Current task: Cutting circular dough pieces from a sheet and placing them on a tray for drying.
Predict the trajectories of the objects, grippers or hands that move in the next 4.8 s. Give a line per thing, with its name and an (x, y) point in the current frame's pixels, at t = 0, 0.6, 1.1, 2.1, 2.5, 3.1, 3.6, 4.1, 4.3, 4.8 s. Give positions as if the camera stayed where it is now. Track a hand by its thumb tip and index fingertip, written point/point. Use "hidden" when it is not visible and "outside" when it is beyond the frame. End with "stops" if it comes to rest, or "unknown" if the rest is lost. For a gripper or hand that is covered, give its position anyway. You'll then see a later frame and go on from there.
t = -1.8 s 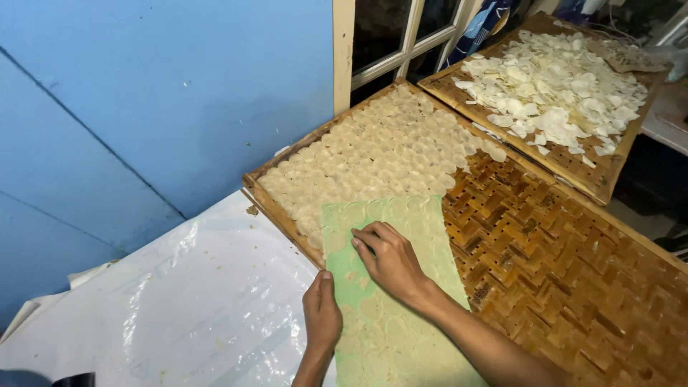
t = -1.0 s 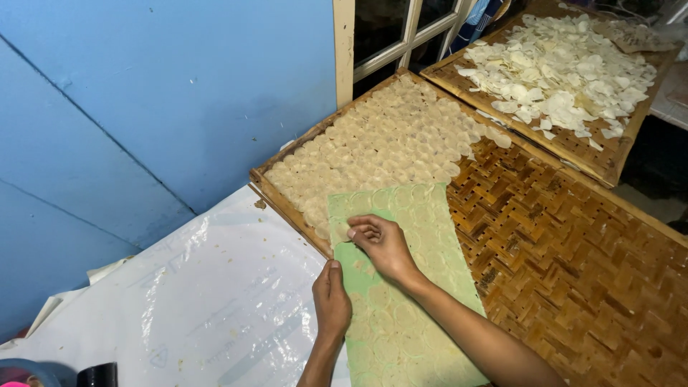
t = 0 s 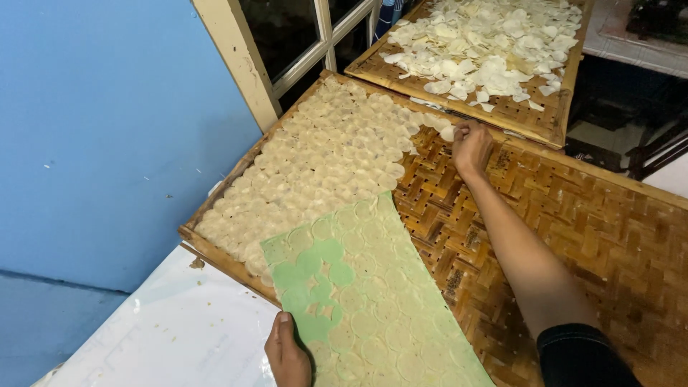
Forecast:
green sheet with cut dough: (365, 306) (364, 310) (370, 323) (373, 315) (374, 309) (371, 308) (376, 323) stops
round dough piece: hidden hidden hidden (416, 191) (470, 137) (466, 129) (471, 134) stops
right hand: (463, 137)/(458, 128) (444, 148)/(444, 140) (357, 246)/(352, 238) (426, 191)/(423, 184) (481, 140)/(478, 133) (473, 138)/(478, 125) (394, 251)/(389, 244) (396, 258)/(393, 253) (392, 257)/(391, 250) (402, 256)/(395, 247)

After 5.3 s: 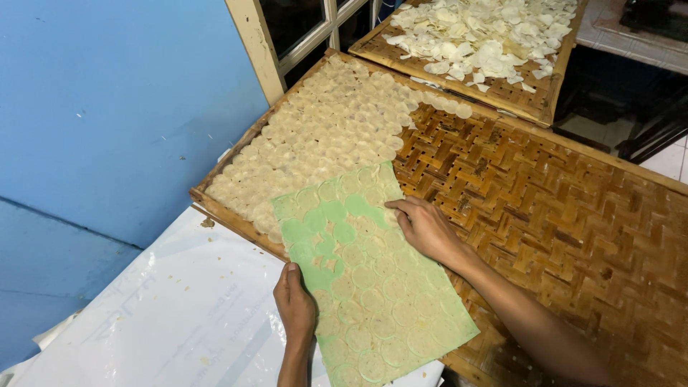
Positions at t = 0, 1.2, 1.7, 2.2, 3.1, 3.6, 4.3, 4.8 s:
round dough piece: (391, 217) (456, 181) (467, 134) (470, 115) (465, 121) stops
round dough piece: hidden hidden hidden hidden (365, 225) (373, 227) (383, 248) (390, 257)
right hand: (402, 215)/(390, 206) (476, 181)/(468, 179) (471, 137)/(472, 130) (480, 115)/(485, 103) (362, 225)/(363, 222) (378, 223)/(373, 215) (402, 245)/(376, 218) (401, 248)/(382, 236)

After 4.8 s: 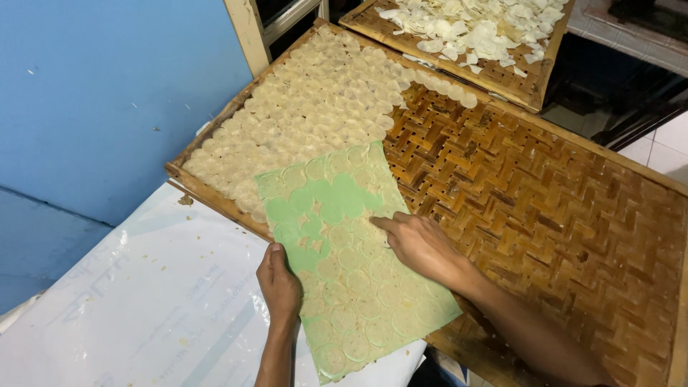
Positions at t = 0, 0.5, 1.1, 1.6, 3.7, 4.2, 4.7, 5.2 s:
round dough piece: (385, 240) (389, 250) (400, 266) (444, 196) (485, 109) stops
right hand: (396, 231)/(376, 219) (402, 244)/(388, 234) (413, 258)/(390, 235) (458, 186)/(457, 189) outside/(193, 383) outside/(254, 385) (354, 239)/(348, 228) (354, 241)/(345, 231)

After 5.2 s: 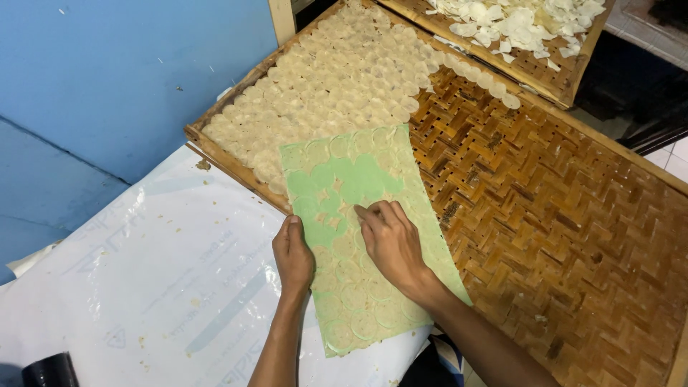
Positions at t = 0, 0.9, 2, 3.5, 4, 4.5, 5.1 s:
right hand: (364, 220)/(357, 210) (356, 220)/(353, 215) (331, 348)/(285, 333) (530, 114)/(527, 109) (540, 106)/(539, 98) (387, 206)/(384, 206) (349, 249)/(348, 243)

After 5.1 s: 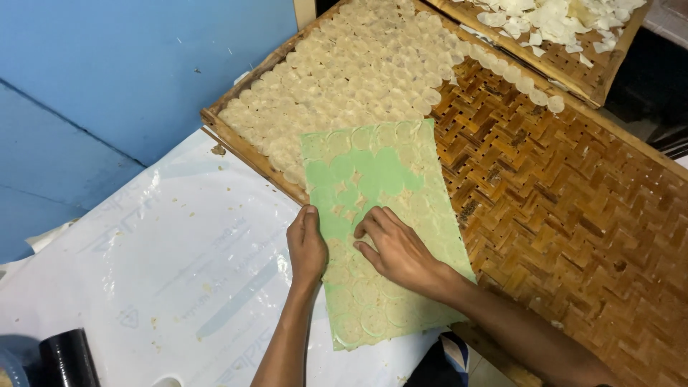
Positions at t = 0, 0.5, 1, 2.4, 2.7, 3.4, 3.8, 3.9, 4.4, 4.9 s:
round dough piece: hidden (359, 243) (420, 194) (570, 112) stops
round dough piece: hidden hidden hidden hidden hidden (335, 253) (372, 216) (397, 200) (547, 143) (583, 117)
right hand: (360, 242)/(359, 236) (362, 240)/(360, 239) (429, 193)/(427, 185) (522, 145)/(530, 133) (387, 216)/(379, 210) (342, 251)/(337, 248) (383, 217)/(379, 208) (408, 201)/(405, 192) (557, 145)/(557, 141) (597, 124)/(600, 115)

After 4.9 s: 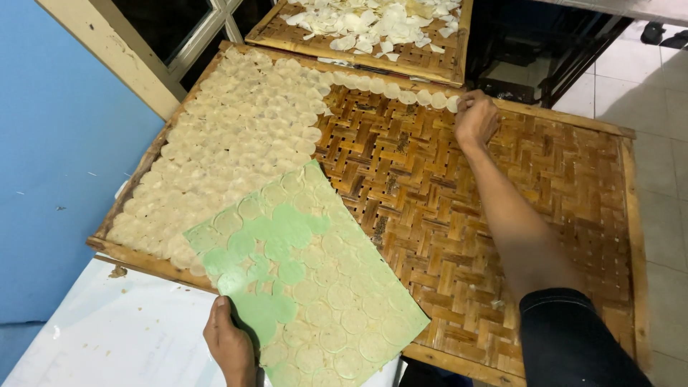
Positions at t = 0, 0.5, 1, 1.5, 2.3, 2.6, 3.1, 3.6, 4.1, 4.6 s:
round dough piece: hidden hidden hidden (252, 377) (326, 151) (330, 107) (335, 88) (338, 85) (331, 85) (322, 97)
right hand: (468, 106)/(467, 98) (429, 126)/(440, 116) (267, 337)/(257, 334) (262, 367)/(263, 365) (329, 146)/(329, 144) (338, 104)/(334, 100) (345, 82)/(341, 77) (350, 99)/(347, 86) (346, 96)/(338, 77) (339, 120)/(332, 104)

